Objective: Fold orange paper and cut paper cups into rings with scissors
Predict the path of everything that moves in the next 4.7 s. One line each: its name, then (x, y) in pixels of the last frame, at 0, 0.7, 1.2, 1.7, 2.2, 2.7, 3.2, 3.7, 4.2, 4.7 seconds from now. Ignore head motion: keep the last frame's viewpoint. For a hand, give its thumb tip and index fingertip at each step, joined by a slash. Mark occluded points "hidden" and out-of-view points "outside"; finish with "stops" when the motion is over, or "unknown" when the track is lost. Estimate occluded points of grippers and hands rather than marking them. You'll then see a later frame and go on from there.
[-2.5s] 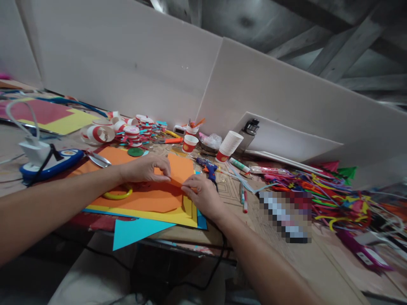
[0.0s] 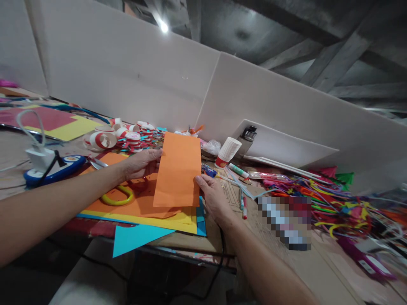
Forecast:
small orange paper rectangle: (179, 170) (192, 159) (170, 148) (167, 155) (180, 156) (175, 154) (176, 158) (185, 163) (180, 168) (177, 166)
left hand: (167, 152)/(172, 155) (172, 165)/(180, 149) (171, 167)/(179, 148) (163, 171)/(177, 158) (169, 156)/(170, 155) (175, 152)/(170, 137) (181, 154)/(174, 139) (189, 156)/(187, 145) (186, 166)/(190, 170) (171, 168)/(181, 166)
right hand: (195, 177)/(190, 181) (200, 173)/(198, 184) (165, 175)/(169, 167) (178, 171)/(183, 165) (189, 169)/(194, 165) (181, 173)/(181, 163) (189, 166)/(180, 164) (190, 166)/(188, 165) (190, 167)/(195, 164) (199, 165)/(200, 160)

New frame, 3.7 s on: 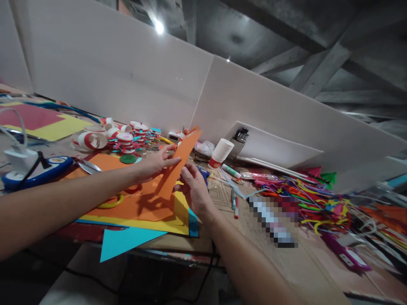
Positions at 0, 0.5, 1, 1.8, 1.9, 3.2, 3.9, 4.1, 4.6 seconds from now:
small orange paper rectangle: (177, 164) (172, 169) (169, 167) (184, 154) (183, 152) (171, 152) (171, 149) (174, 154) (177, 152)
left hand: (181, 157)/(180, 146) (178, 167)/(183, 170) (163, 169)/(173, 167) (170, 160)/(164, 166) (169, 159)/(164, 165) (175, 165)/(179, 151) (174, 165)/(179, 152) (172, 160)/(173, 154) (167, 154)/(160, 156)
right hand: (182, 167)/(180, 166) (182, 168)/(187, 165) (191, 166)/(192, 161) (199, 162)/(192, 163) (198, 162)/(191, 162) (170, 181)/(174, 168) (174, 179)/(171, 170) (182, 174)/(177, 178) (189, 168)/(186, 169)

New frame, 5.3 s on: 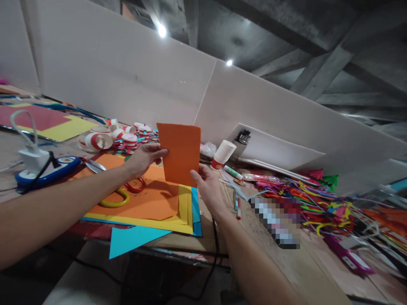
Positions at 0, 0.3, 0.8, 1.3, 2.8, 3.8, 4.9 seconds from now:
small orange paper rectangle: (181, 154) (184, 154) (183, 163) (170, 178) (173, 179) (169, 180) (164, 189)
left hand: (169, 152)/(167, 154) (170, 153)/(165, 159) (172, 159)/(173, 160) (153, 192)/(167, 183) (165, 195)/(166, 197) (165, 205)/(165, 208) (169, 188)/(170, 184)
right hand: (191, 170)/(190, 166) (196, 169)/(196, 165) (197, 169)/(193, 166) (186, 196)/(173, 190) (173, 198)/(173, 198) (173, 203)/(172, 203) (178, 204)/(177, 205)

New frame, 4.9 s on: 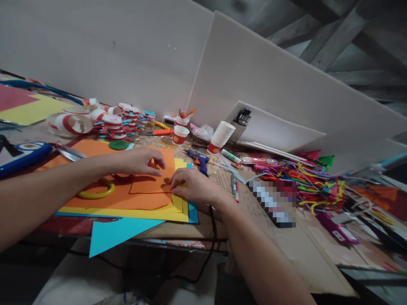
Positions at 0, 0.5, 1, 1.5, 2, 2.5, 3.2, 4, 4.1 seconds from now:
small orange paper rectangle: (156, 175) (156, 172) (165, 154) (171, 150) (175, 154) (177, 141) (165, 151) (163, 154) (160, 161)
left hand: (161, 175)/(163, 170) (158, 169)/(161, 158) unknown
right hand: (173, 191)/(171, 192) (161, 195)/(161, 184) (181, 163)/(178, 171) (175, 164)/(170, 166) (184, 159)/(181, 162) (209, 146)/(205, 146) (188, 163)/(188, 162) (189, 156)/(189, 163) (185, 163)/(187, 162)

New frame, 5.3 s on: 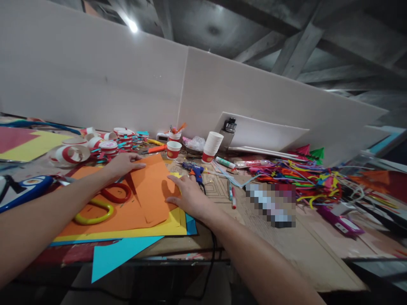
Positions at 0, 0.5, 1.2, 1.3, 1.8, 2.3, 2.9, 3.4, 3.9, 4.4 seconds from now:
small orange paper rectangle: (153, 186) (154, 178) (163, 169) (163, 169) (159, 165) (162, 171) (163, 163) stops
left hand: (149, 168)/(146, 164) (148, 161)/(144, 157) (150, 164)/(156, 160) (153, 167)/(160, 161) (154, 163)/(160, 158) (155, 159)/(160, 163) (167, 177)/(159, 179) stops
right hand: (165, 201)/(168, 177) (169, 194)/(168, 174) (174, 181)/(175, 165) (174, 181)/(175, 166) (158, 194)/(160, 175) (164, 186)/(160, 182) (163, 179)/(162, 179) (162, 181)/(168, 174) (161, 181)/(167, 173) (159, 183)/(165, 174)

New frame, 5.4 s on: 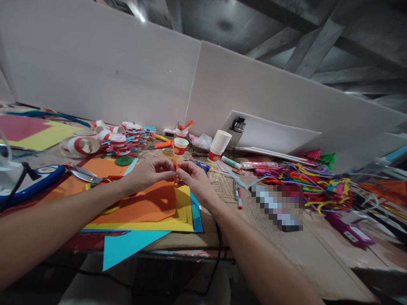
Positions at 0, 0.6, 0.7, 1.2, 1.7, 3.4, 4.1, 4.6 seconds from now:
small orange paper rectangle: (175, 162) (179, 164) (182, 173) (174, 154) (171, 151) (168, 150) (173, 148) (177, 158)
left hand: (178, 173)/(174, 175) (182, 179)/(179, 173) (180, 175)/(179, 171) (155, 142)/(157, 141) (153, 143)/(152, 140) unknown
right hand: (175, 170)/(176, 169) (176, 170)/(178, 167) (183, 167)/(182, 168) (198, 158)/(193, 157) (191, 164)/(188, 170) (169, 179)/(170, 175) (169, 177)/(171, 159) (193, 163)/(187, 165)

